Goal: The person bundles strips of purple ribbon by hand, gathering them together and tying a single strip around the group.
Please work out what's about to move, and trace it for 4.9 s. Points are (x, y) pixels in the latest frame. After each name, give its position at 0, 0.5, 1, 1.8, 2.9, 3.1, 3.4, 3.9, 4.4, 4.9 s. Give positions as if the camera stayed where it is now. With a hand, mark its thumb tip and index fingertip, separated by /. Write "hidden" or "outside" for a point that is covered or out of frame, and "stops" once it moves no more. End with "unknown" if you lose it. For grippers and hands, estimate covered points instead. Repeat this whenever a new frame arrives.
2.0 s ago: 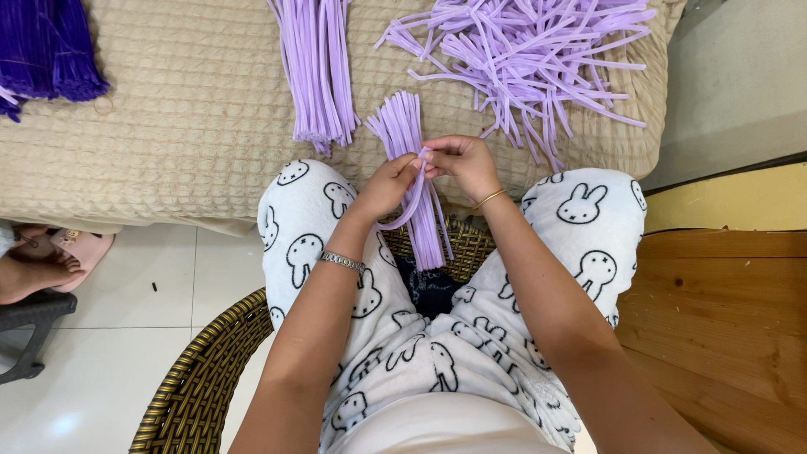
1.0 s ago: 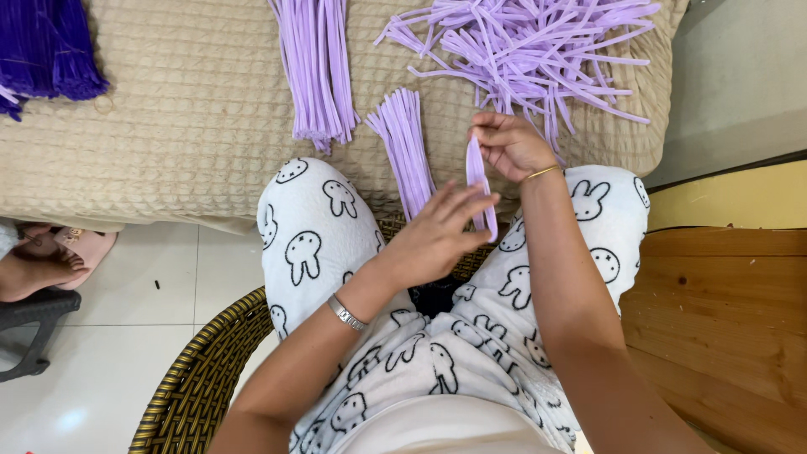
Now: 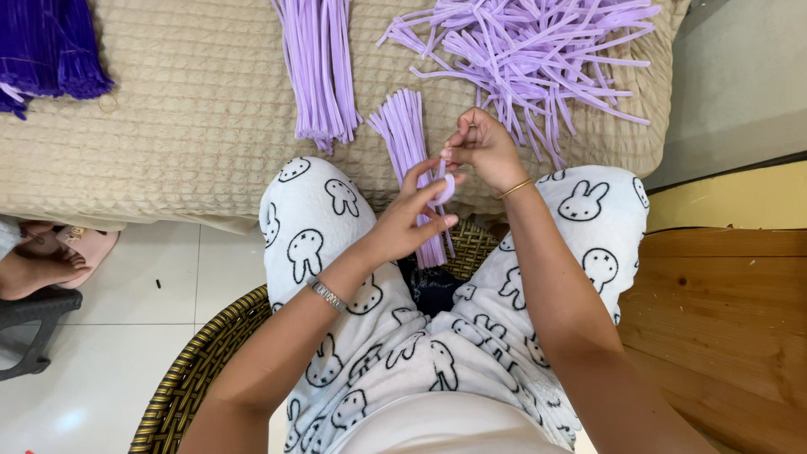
small folded bunch of lilac pipe cleaners: (444, 185) (440, 174) (449, 177) (439, 167) (410, 152) (405, 152) (404, 152) (408, 152) (414, 164) (428, 166)
left hand: (457, 224)/(460, 178) (440, 181)/(447, 175) (454, 194)/(462, 192) (439, 173)/(447, 171) (422, 164)/(413, 157) (417, 160)/(407, 154) (416, 160)/(407, 154) (421, 164)/(413, 156) (434, 176)/(430, 169) (428, 167)/(434, 161)
right hand: (444, 152)/(461, 130) (442, 163)/(453, 144) (451, 143)/(470, 129) (442, 164)/(455, 144) (430, 153)/(429, 135) (428, 152)/(426, 139) (428, 149)/(426, 141) (428, 151)/(426, 144) (426, 162)/(424, 153) (436, 152)/(435, 147)

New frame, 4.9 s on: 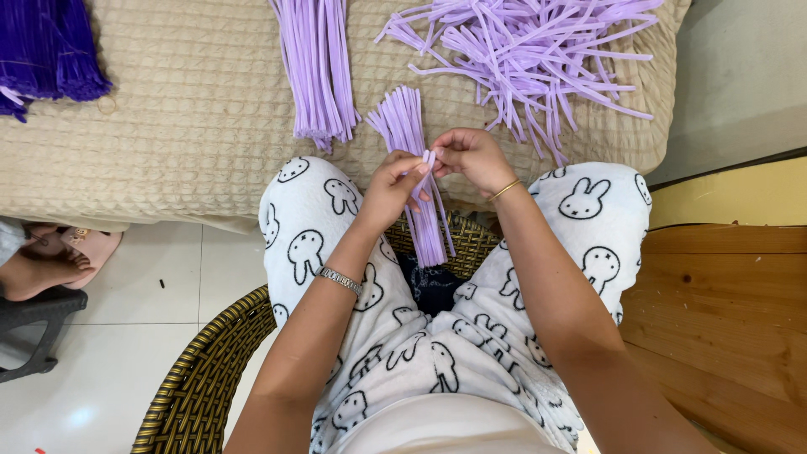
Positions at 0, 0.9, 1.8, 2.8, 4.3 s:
small folded bunch of lilac pipe cleaners: (426, 165) (434, 164) (425, 170) (422, 176) (446, 190)
left hand: (426, 166)/(432, 160) (434, 171)/(441, 168) (426, 177)/(432, 175) (430, 182)/(432, 174) (458, 209)/(455, 202)
right hand: (434, 151)/(433, 146) (435, 153)/(433, 147) (425, 168)/(419, 158) (422, 174)/(419, 163) (434, 167)/(433, 149)

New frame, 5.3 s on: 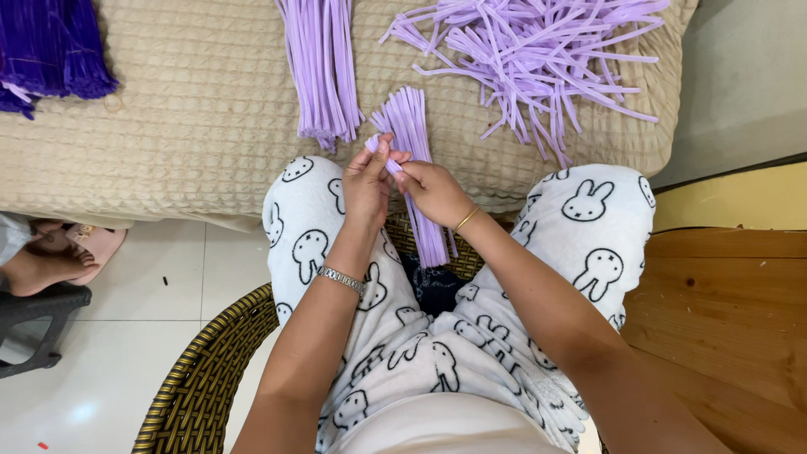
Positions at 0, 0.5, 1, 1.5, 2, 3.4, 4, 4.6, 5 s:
small folded bunch of lilac pipe cleaners: (385, 158) (394, 161) (379, 136) (354, 136) (353, 135) (390, 141) (396, 146) (384, 142) (401, 159)
single lilac pipe cleaner: hidden (442, 204) (471, 174) (435, 164) (440, 175) (427, 179) (438, 172) (434, 184) (432, 186)
left hand: (386, 143)/(390, 133) (402, 142)/(406, 134) (384, 133)/(396, 133) (344, 128)/(361, 141) (344, 123)/(360, 141) (386, 131)/(399, 153) (392, 133)/(403, 155) (380, 129)/(398, 150) (415, 152)/(411, 168)
right hand: (395, 174)/(399, 191) (439, 179)/(434, 173) (460, 164)/(454, 161) (458, 175)/(450, 174) (461, 181)/(453, 179) (425, 175)/(415, 164) (412, 161)/(411, 161) (417, 170)/(418, 155) (417, 173)/(416, 163)

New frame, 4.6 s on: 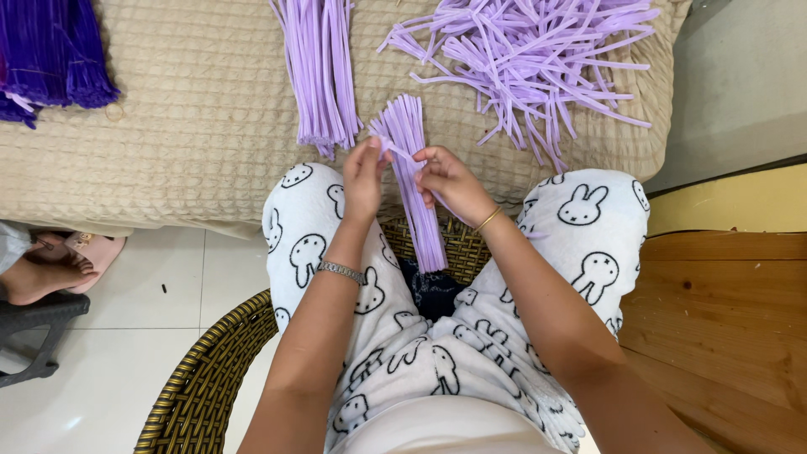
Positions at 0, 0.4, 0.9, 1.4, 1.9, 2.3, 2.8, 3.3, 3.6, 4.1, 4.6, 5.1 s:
small folded bunch of lilac pipe cleaners: (382, 148) (399, 164) (371, 156) (364, 155) (413, 191) (417, 200) (418, 199) (416, 198) (412, 206) (408, 191) (414, 161) (393, 165)
single lilac pipe cleaner: (431, 189) (429, 191) (406, 203) (429, 163) (451, 222) (451, 224) (451, 224) (474, 153) (473, 153) (464, 131) (464, 189) (451, 214)
left hand: (378, 135)/(395, 156) (412, 157)/(409, 173) (390, 163)/(383, 166) (377, 162)/(373, 163) (426, 202)/(416, 204) (429, 211)/(408, 213) (429, 213)/(411, 213) (432, 185)/(438, 201) (430, 192)/(438, 205) (417, 193)/(422, 197) (382, 171)/(380, 164) (412, 152)/(416, 176)
right hand: (415, 175)/(415, 160) (415, 178)/(414, 168) (460, 173)/(455, 135) (446, 153)/(443, 151) (440, 166)/(436, 148) (433, 173)/(429, 155) (432, 171)/(430, 162) (533, 103)/(530, 104) (527, 101)/(525, 103) (403, 185)/(400, 159) (435, 160)/(433, 177) (412, 167)/(413, 186)

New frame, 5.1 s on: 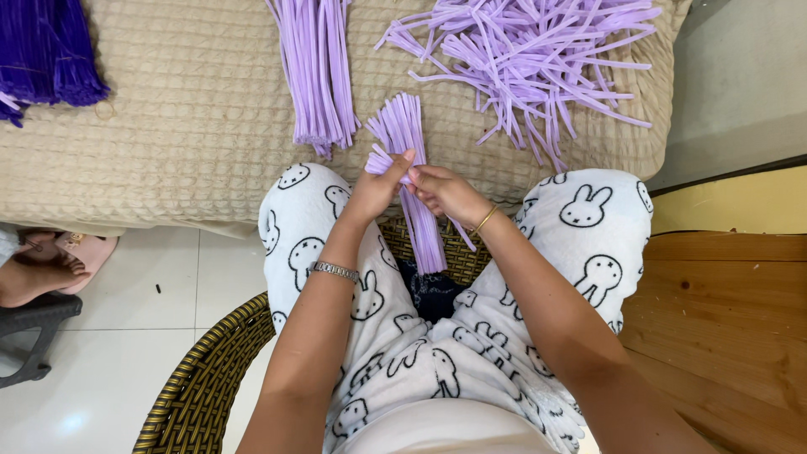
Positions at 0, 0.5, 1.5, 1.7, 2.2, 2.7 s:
small folded bunch of lilac pipe cleaners: (391, 166) (381, 163) (428, 174) (422, 181) (417, 161) (418, 164)
single lilac pipe cleaner: (449, 217) (447, 211) (438, 176) (504, 162) (499, 147) (433, 114)
left hand: (410, 153)/(414, 177) (392, 139)/(392, 167) (428, 168)/(426, 172) (422, 185)/(426, 181) (417, 164)/(419, 162) (419, 171)/(421, 170)
right hand: (410, 169)/(411, 188) (413, 175)/(405, 177) (440, 178)/(432, 178) (432, 182)/(435, 183) (420, 161)/(425, 153) (419, 158)/(422, 153)

